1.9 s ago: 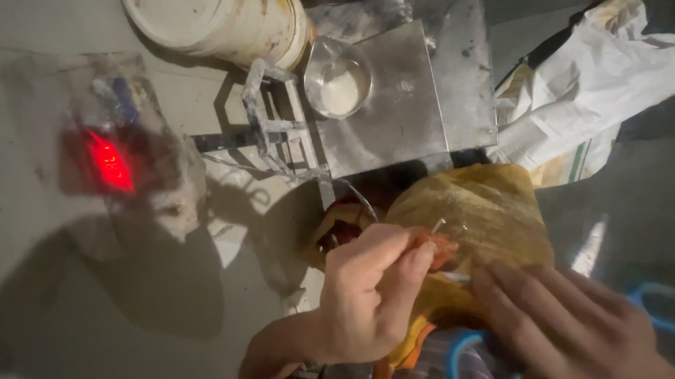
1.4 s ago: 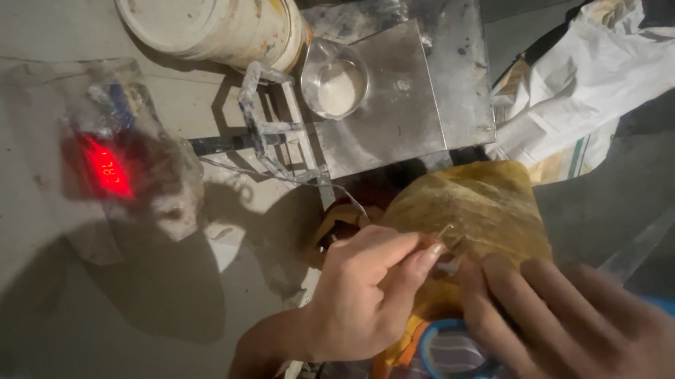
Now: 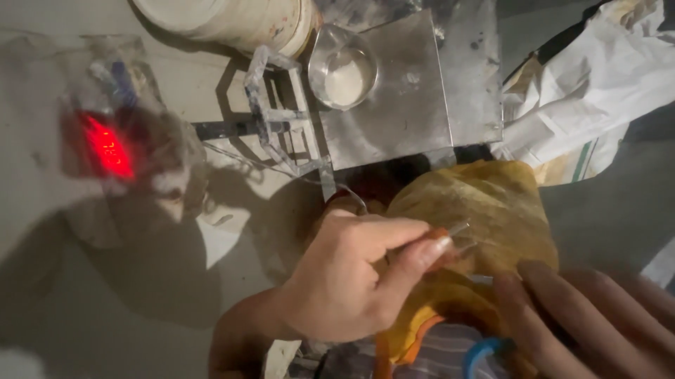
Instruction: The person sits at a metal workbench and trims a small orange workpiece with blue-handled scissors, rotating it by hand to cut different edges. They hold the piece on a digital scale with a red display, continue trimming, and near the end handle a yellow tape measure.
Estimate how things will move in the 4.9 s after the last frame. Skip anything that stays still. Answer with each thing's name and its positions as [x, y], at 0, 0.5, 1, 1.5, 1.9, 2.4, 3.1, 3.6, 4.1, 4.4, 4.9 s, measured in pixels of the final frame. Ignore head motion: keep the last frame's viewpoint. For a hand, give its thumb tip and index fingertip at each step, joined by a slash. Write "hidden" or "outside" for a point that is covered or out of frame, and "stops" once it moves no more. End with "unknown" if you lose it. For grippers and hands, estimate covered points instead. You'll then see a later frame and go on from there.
orange two-pin plug: [442, 243] [450, 252] [449, 239] [442, 221] [445, 184] [441, 205] [448, 235] [413, 240] [412, 251] [417, 237] [411, 209]
blue-handled scissors: [580, 326] [567, 328] [556, 314] [536, 306] [503, 230] [501, 310] [455, 320] [441, 308] [420, 314] [458, 296] [488, 262]
left hand: [439, 247]/[444, 241] [447, 256]/[438, 258] [444, 247]/[442, 234] [440, 229]/[436, 226] [429, 202]/[435, 170] [428, 202]/[446, 196] [434, 242]/[431, 217] [400, 241]/[405, 216] [409, 259]/[414, 249] [404, 242]/[413, 223] [396, 222]/[404, 214]
right hand: [522, 336]/[506, 276] [500, 325]/[489, 273] [502, 328]/[484, 258] [473, 306]/[474, 244] [468, 233]/[463, 210] [480, 293]/[486, 253] [459, 310]/[463, 266] [424, 311]/[444, 276] [418, 304]/[431, 275] [419, 286]/[420, 266] [443, 264]/[441, 261]

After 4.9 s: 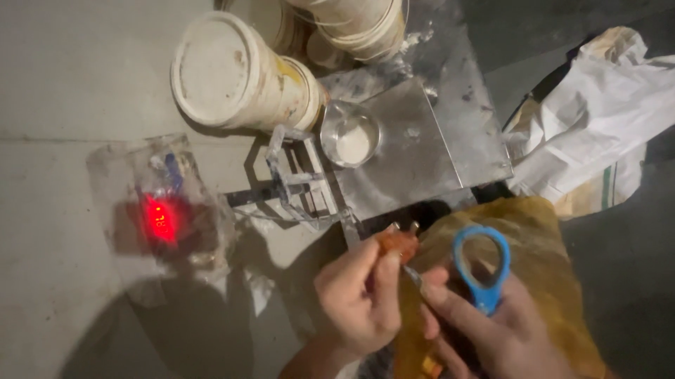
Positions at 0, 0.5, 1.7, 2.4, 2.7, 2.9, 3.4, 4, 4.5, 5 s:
orange two-pin plug: [399, 245] [412, 274] [412, 250] [402, 257] [409, 262] [412, 265] [410, 256] [404, 236] [407, 273] [411, 271]
blue-handled scissors: [480, 290] [557, 324] [482, 318] [508, 328] [526, 322] [522, 322] [509, 330] [476, 282] [496, 282] [502, 279]
left hand: [386, 257]/[395, 251] [399, 270]/[414, 266] [413, 263]/[406, 236] [395, 254]/[407, 247] [400, 264]/[408, 254] [403, 269]/[403, 255] [409, 277]/[399, 253] [398, 242]/[397, 225] [406, 279]/[409, 255] [408, 282]/[410, 271]
right hand: [438, 295]/[439, 292] [492, 357]/[475, 300] [452, 315]/[444, 276] [467, 322]/[470, 278] [467, 326]/[455, 284] [464, 337]/[451, 283] [454, 333]/[449, 282] [436, 271]/[440, 284] [430, 289]/[434, 256] [427, 288]/[430, 259]

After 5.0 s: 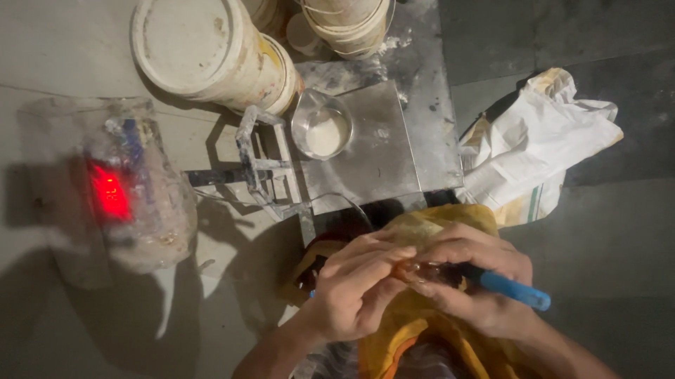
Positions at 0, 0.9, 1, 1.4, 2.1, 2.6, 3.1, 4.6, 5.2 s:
orange two-pin plug: [408, 272] [406, 191] [403, 183] [395, 178] [380, 171] [392, 174] [416, 192] [376, 226] [353, 243]
blue-handled scissors: [489, 282] [465, 201] [470, 199] [483, 197] [473, 193] [483, 194] [485, 190] [444, 204] [442, 217]
left hand: [407, 282]/[406, 271] [403, 192]/[405, 188] [396, 188]/[402, 186] [386, 175]/[394, 170] [378, 165]/[384, 163] [385, 171]/[396, 168] [411, 183]/[417, 179] [363, 226]/[378, 222] [339, 236]/[360, 242]
right hand: [419, 288]/[423, 261] [422, 204]/[432, 196] [428, 204]/[439, 195] [438, 200]/[446, 193] [429, 200]/[438, 190] [436, 199]/[446, 190] [440, 194]/[447, 184] [406, 219]/[410, 206] [399, 217]/[402, 210]

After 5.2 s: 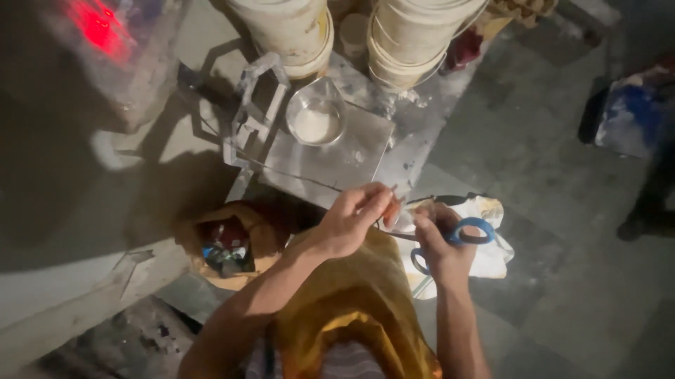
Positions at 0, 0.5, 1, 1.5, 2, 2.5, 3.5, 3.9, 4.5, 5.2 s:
orange two-pin plug: [390, 211] [363, 214] [352, 215] [350, 219] [343, 231] [350, 241] [348, 209] hidden hidden [375, 222]
blue-handled scissors: [451, 238] [426, 235] [402, 231] [414, 235] [428, 246] [428, 251] [411, 225] hidden hidden [445, 283]
left hand: [387, 197]/[393, 214] [357, 202]/[368, 208] [341, 211]/[355, 206] [346, 228]/[358, 237] [345, 240]/[352, 238] [349, 258]/[355, 262] [347, 217]/[342, 204] unknown
right hand: [418, 219]/[420, 217] [386, 223]/[392, 220] [362, 222]/[367, 215] [367, 229]/[375, 216] [384, 243]/[390, 235] [380, 252]/[386, 241] [367, 226]/[375, 217] unknown

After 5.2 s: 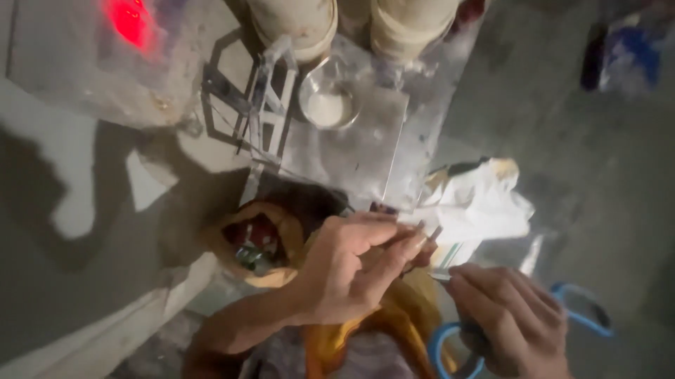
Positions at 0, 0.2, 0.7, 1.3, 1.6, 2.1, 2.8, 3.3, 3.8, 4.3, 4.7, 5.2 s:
orange two-pin plug: [422, 251] [432, 247] [439, 236] [429, 220] [430, 198] [438, 201] [465, 211] [467, 214] [460, 222] [458, 217] [459, 202] [463, 216]
blue-handled scissors: [506, 307] [521, 315] [521, 317] [497, 286] [444, 245] [471, 285] [458, 284] [462, 296] [456, 303] [423, 298] [429, 297] [444, 298]
left hand: [414, 246]/[422, 244] [426, 244]/[431, 244] [434, 237]/[444, 237] [431, 223]/[439, 223] [429, 200]/[429, 196] [435, 196]/[438, 193] [460, 206]/[462, 208] [474, 214]/[462, 217] [462, 218]/[458, 221] [459, 214]/[453, 217] [465, 199]/[454, 203] [470, 218]/[451, 224]
right hand: [451, 306]/[460, 283] [450, 300]/[463, 272] [460, 301]/[467, 262] [442, 281]/[449, 245] [426, 250]/[434, 220] [444, 262]/[452, 242] [454, 283]/[465, 246] [436, 294]/[452, 265] [426, 285]/[442, 271] [419, 283]/[428, 264] [419, 296]/[430, 266] [430, 281]/[441, 262]

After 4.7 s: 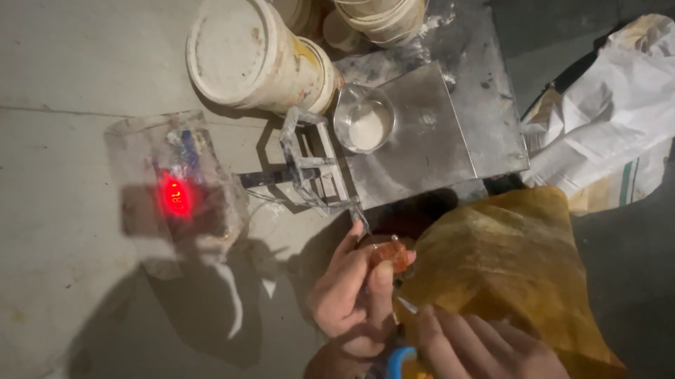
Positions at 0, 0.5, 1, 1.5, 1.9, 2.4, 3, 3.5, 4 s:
orange two-pin plug: [389, 256] [397, 272] [403, 278] [378, 254] [365, 245] [387, 265] [389, 265] [374, 244] [373, 252]
blue-handled scissors: [443, 347] [462, 343] [468, 349] [431, 310] [454, 305] [458, 326] [457, 326] [443, 287] [453, 328]
left hand: [382, 258]/[395, 251] [385, 286]/[402, 276] [395, 279]/[404, 277] [374, 286]/[381, 248] [356, 251]/[370, 236] [361, 328]/[391, 268] [360, 314]/[381, 265] [369, 245]/[379, 236] [361, 255]/[378, 243]
right hand: [434, 347]/[432, 309] [442, 324]/[445, 299] [442, 319]/[443, 309] [398, 321]/[402, 301] [430, 311]/[432, 298] [445, 330]/[436, 295] [443, 319]/[433, 284] [404, 270]/[404, 276] [445, 334]/[432, 289]

